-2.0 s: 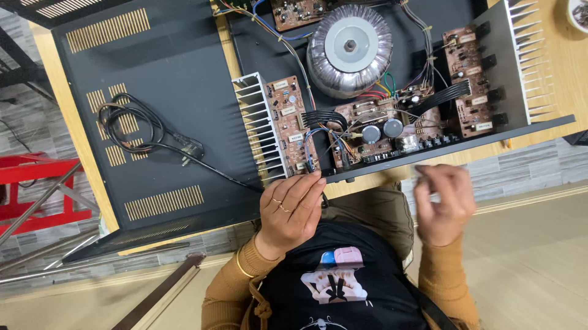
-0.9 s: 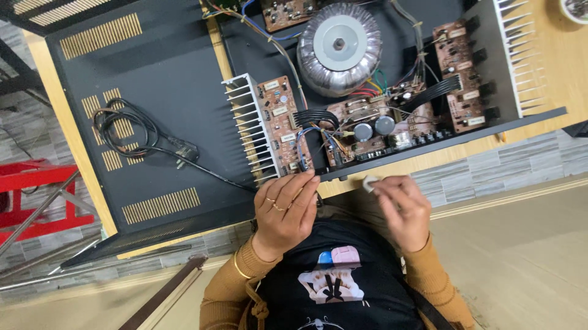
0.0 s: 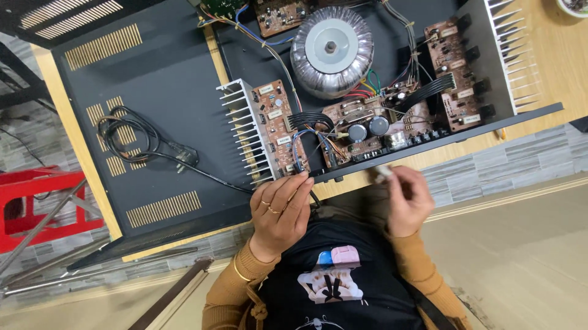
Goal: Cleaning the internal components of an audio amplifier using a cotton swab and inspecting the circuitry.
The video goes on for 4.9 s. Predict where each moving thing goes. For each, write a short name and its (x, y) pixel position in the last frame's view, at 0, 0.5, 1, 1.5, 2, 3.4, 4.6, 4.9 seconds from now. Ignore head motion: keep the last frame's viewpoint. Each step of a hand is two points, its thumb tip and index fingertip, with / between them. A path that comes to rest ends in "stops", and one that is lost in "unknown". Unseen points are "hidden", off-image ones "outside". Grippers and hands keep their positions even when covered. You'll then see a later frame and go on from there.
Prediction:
small white cotton wad: (383, 172) (374, 174) (347, 185) (392, 169) (396, 171) (391, 183) (384, 175) (386, 175)
left hand: (309, 190)/(315, 179) (311, 191)/(316, 179) (311, 190)/(317, 179) (309, 192)/(315, 180) (307, 191)/(315, 180) (332, 233)/(337, 232) (290, 193)/(293, 187) (290, 191)/(295, 187)
right hand: (388, 174)/(391, 172) (376, 172)/(381, 172) (348, 188)/(352, 187) (398, 169)/(395, 166) (397, 167)/(394, 162) (399, 183)/(401, 177) (390, 174)/(390, 170) (388, 173)/(389, 172)

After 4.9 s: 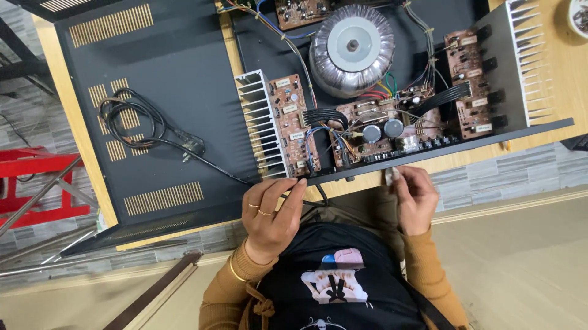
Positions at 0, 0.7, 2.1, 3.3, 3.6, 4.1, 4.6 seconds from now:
small white cotton wad: (390, 176) (354, 187) (403, 173) (432, 180) (541, 136) (472, 156) (447, 157)
left hand: (302, 185)/(307, 181) (306, 183)/(309, 180) (310, 192)/(315, 187) (315, 195)/(314, 186) (315, 195)/(316, 189) (318, 196)/(320, 192) (325, 194)/(330, 187)
right hand: (393, 174)/(394, 173) (361, 178)/(360, 178) (411, 170)/(408, 166) (442, 177)/(442, 177) (543, 143)/(551, 126) (473, 164)/(478, 149) (432, 161)/(437, 159)

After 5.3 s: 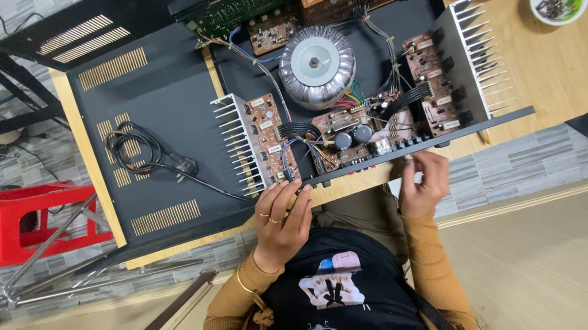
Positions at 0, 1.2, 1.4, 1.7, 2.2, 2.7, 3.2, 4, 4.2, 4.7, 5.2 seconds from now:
small white cotton wad: (408, 159) (401, 167) (399, 163) (393, 164) (391, 164) (398, 162) (386, 166) (452, 145) (395, 167) (393, 165) (466, 144)
right hand: (411, 155)/(411, 153) (404, 168)/(404, 161) (405, 163)/(404, 159) (398, 166)/(400, 161) (398, 165)/(399, 161) (405, 162)/(406, 158) (397, 163)/(397, 160) (451, 145)/(451, 143) (398, 172)/(396, 166) (394, 166)/(390, 168) (473, 148)/(477, 143)

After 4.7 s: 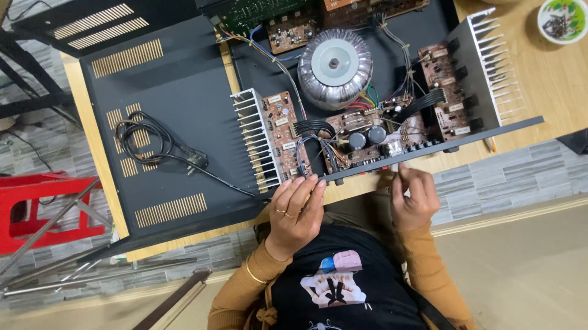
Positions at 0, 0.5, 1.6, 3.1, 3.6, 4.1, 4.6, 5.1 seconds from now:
small white cotton wad: (401, 168) (470, 151) (479, 163) (506, 133) (452, 149) (421, 158) (454, 151) (450, 154)
right hand: (401, 168)/(397, 170) (478, 155)/(481, 150) (487, 165)/(497, 160) (505, 136)/(513, 131) (457, 148)/(459, 145) (424, 158)/(429, 156) (453, 149)/(463, 150) (449, 153)/(456, 153)

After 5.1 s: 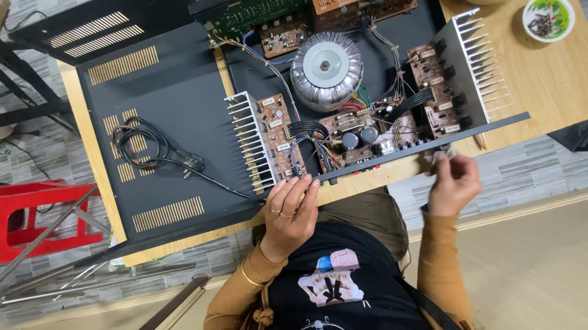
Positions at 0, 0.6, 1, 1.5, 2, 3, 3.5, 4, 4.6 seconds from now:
small white cotton wad: (441, 156) (411, 163) (503, 140) (525, 119) (301, 185) (293, 187) (367, 165) (316, 181) (379, 158)
left hand: (311, 192)/(317, 180) (316, 196)/(320, 184) (313, 195)/(319, 184) (284, 203)/(282, 190) (273, 202)/(272, 190) (260, 213)/(241, 204) (260, 216)/(241, 205) (272, 214)/(252, 198) (265, 213)/(247, 198)
right hand: (441, 155)/(447, 155) (409, 165)/(416, 158) (500, 138)/(512, 141) (524, 120)/(527, 111) (305, 192)/(300, 177) (295, 196)/(288, 180) (370, 171)/(361, 161) (315, 188)/(314, 186) (392, 162)/(377, 167)

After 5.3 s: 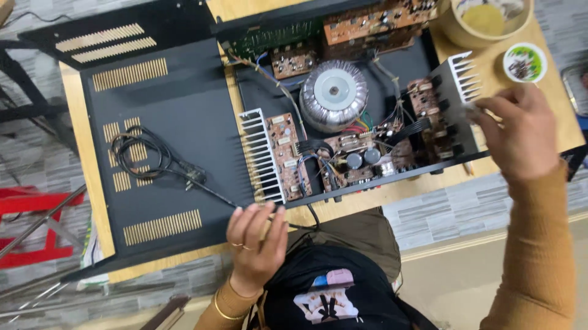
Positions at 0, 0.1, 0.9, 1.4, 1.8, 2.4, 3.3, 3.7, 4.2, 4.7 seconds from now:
small white cotton wad: (470, 108) (465, 97) (467, 49) (479, 46) (463, 111) (446, 58) (475, 128) hidden hidden hidden
left hand: (284, 216)/(282, 208) (294, 217)/(294, 207) (312, 209)/(312, 196) (309, 205)/(312, 194) (306, 205)/(311, 195) (307, 206)/(312, 196) (150, 259)/(130, 287) (303, 221)/(304, 216) (275, 214)/(270, 200) (274, 211)/(270, 201)
right hand: (476, 114)/(483, 104) (465, 98)/(474, 90) (469, 49)/(469, 40) (481, 39)/(483, 34) (463, 108)/(462, 104) (446, 48)/(454, 43) (478, 128)/(476, 119) (437, 78)/(439, 72) (434, 79)/(441, 80) (439, 67)/(434, 61)

